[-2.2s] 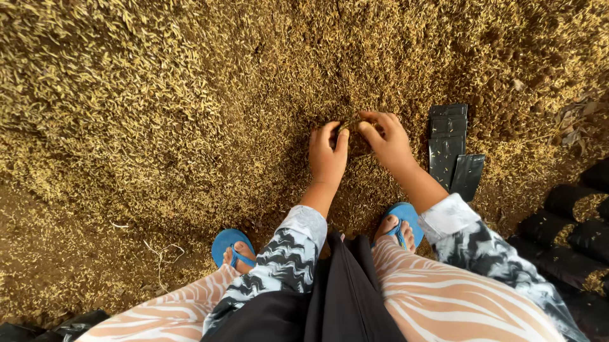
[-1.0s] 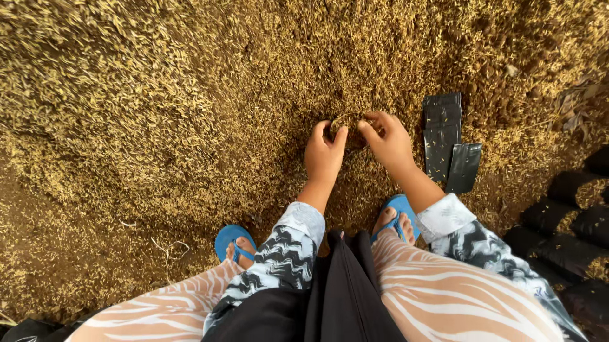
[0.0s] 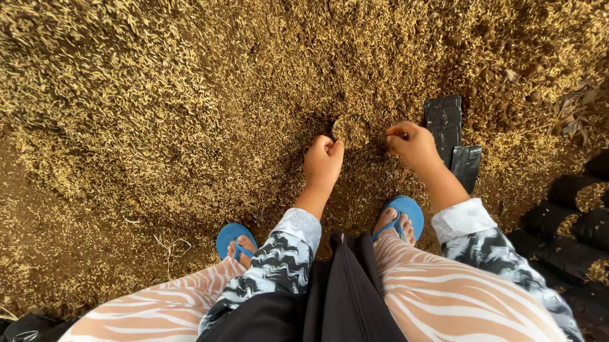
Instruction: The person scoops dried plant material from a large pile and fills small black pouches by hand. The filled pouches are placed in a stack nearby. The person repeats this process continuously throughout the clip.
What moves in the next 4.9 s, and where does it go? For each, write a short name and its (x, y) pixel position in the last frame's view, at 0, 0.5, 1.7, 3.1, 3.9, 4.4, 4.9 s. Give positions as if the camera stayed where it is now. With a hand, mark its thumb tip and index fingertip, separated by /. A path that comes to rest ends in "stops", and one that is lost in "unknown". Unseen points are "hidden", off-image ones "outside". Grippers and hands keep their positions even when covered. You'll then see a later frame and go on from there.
small black plastic pouch: (350, 132) (350, 132) (340, 130) outside outside outside hidden
small black plastic pouch: (466, 168) (466, 168) (466, 168) (466, 168) (466, 168) (466, 168) (443, 166)
left hand: (341, 143)/(333, 151) (338, 142)/(332, 150) (333, 137)/(328, 142) (520, 232)/(521, 212) (508, 228)/(508, 211) (456, 183)/(455, 178) (412, 152)/(409, 154)
right hand: (389, 139)/(388, 133) (383, 142)/(381, 131) (347, 150)/(329, 114) outside outside outside (435, 155)/(454, 148)

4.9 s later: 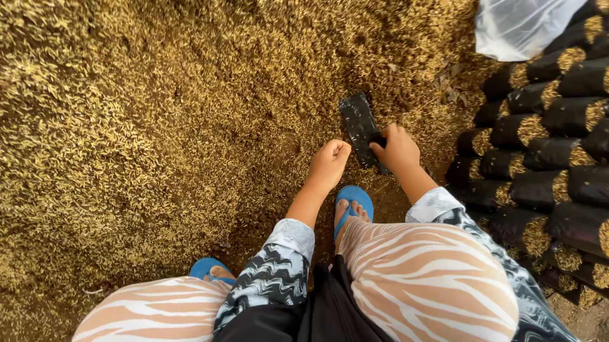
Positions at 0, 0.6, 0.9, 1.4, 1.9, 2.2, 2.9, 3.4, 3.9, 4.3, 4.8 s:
small black plastic pouch: (381, 152) (359, 124) (322, 131) (273, 128) (254, 137) (243, 146) (259, 150) (258, 147) (284, 142) (283, 144) (265, 133)
left hand: (348, 146)/(348, 149) (359, 132)/(350, 118) (309, 119)/(308, 111) (278, 134)/(281, 134) (251, 142)/(252, 149) (240, 142)/(244, 160) (251, 152)/(246, 154) (241, 159)/(232, 152) (269, 148)/(263, 152) (259, 141)/(253, 131) (246, 138)/(249, 140)
right hand: (372, 145)/(385, 135) (352, 112)/(360, 116) (315, 114)/(322, 110) (270, 117)/(273, 107) (256, 133)/(259, 130) (247, 170)/(249, 154) (266, 138)/(272, 143) (284, 136)/(286, 128) (301, 137)/(301, 121) (290, 138)/(287, 132) (284, 98)/(284, 112)

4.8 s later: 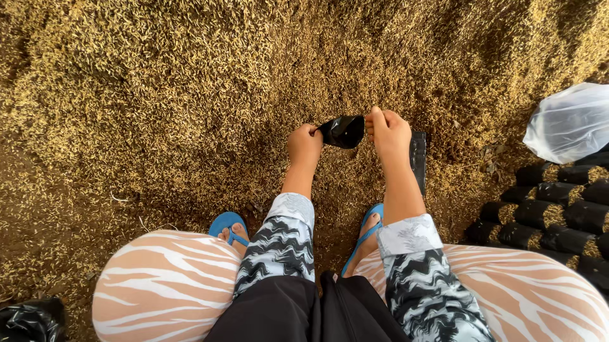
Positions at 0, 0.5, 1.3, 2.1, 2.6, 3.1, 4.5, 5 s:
small black plastic pouch: (343, 131) (353, 141) (386, 113) (368, 141) (361, 143) (350, 149) (318, 137) (341, 150)
left hand: (318, 130)/(319, 133) (335, 131)/(332, 128) (346, 118)/(350, 119) (351, 134)/(350, 128) (367, 155)/(354, 134) (353, 157)/(345, 144) (309, 135)/(305, 137) (334, 147)/(329, 147)
right hand: (376, 109)/(368, 121) (358, 122)/(362, 135) (373, 135)/(378, 135) (393, 113)/(367, 122) (376, 116)/(344, 135) (354, 127)/(333, 143) (331, 145)/(331, 130) (371, 116)/(368, 113)

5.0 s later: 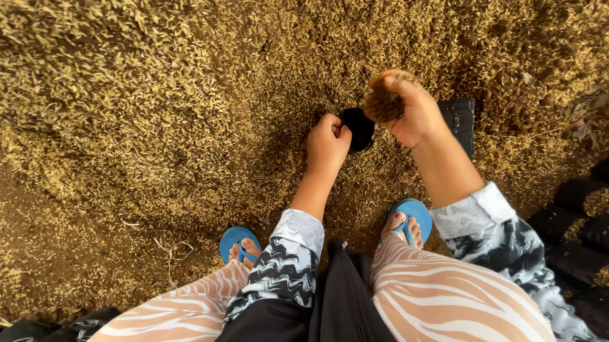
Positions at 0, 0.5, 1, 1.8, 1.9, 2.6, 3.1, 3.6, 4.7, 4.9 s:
small black plastic pouch: (356, 130) (355, 130) (326, 113) (352, 119) (358, 121) (362, 128) (365, 121) (375, 121) (373, 123) (368, 123)
left hand: (346, 128)/(341, 128) (343, 129)/(338, 127) (314, 107)/(314, 110) (334, 113)/(335, 117) (338, 116)/(339, 119) (349, 128)/(340, 119) (354, 136)/(345, 125) (361, 117)/(353, 120) (362, 125)/(345, 131) (362, 133)/(349, 142)
right hand: (390, 87)/(386, 81) (364, 112)/(364, 103) (353, 156)/(347, 143) (368, 151)/(362, 130) (376, 137)/(373, 120) (381, 126)/(387, 117) (389, 113)/(390, 85) (415, 96)/(416, 91) (403, 97)/(407, 86) (386, 117)/(387, 106)

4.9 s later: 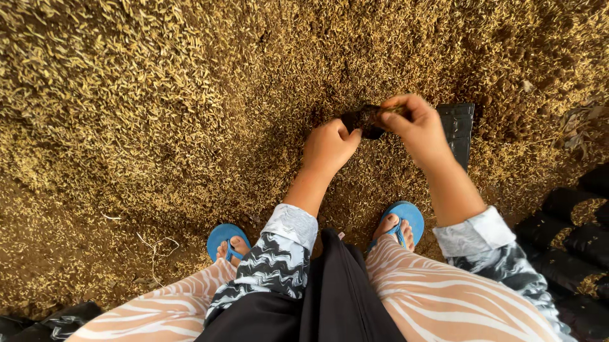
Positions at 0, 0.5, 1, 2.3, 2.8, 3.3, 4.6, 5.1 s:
left hand: (359, 133)/(345, 141) (367, 145)/(361, 147) (358, 134)/(354, 136) (354, 133)/(350, 131) (350, 123)/(348, 125) (341, 115)/(336, 119) (359, 140)/(358, 151) (344, 131)/(337, 138)
right hand: (384, 117)/(385, 106) (382, 155)/(373, 137) (373, 147)/(363, 128) (385, 134)/(388, 121) (367, 146)/(359, 119) (371, 135)/(365, 129) (382, 109)/(374, 105) (383, 131)/(388, 124)

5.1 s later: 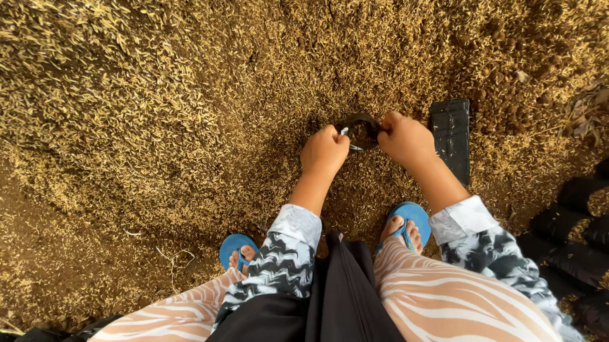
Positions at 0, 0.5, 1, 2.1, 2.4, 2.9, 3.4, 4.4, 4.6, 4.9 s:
left hand: (343, 136)/(337, 143) (351, 148)/(343, 153) (360, 144)/(346, 157) (355, 147)/(349, 154) (355, 150)/(350, 154) (356, 146)/(347, 159) (358, 141)/(345, 151) (352, 139)/(344, 145) (355, 139)/(340, 149) (363, 146)/(352, 157)
right hand: (382, 134)/(387, 126) (338, 74)/(342, 31) (364, 106)/(366, 85) (375, 157)/(358, 129) (371, 157)/(361, 134) (391, 128)/(388, 109) (401, 117)/(404, 119) (372, 154)/(359, 129) (382, 131)/(397, 123) (367, 135)/(379, 119)

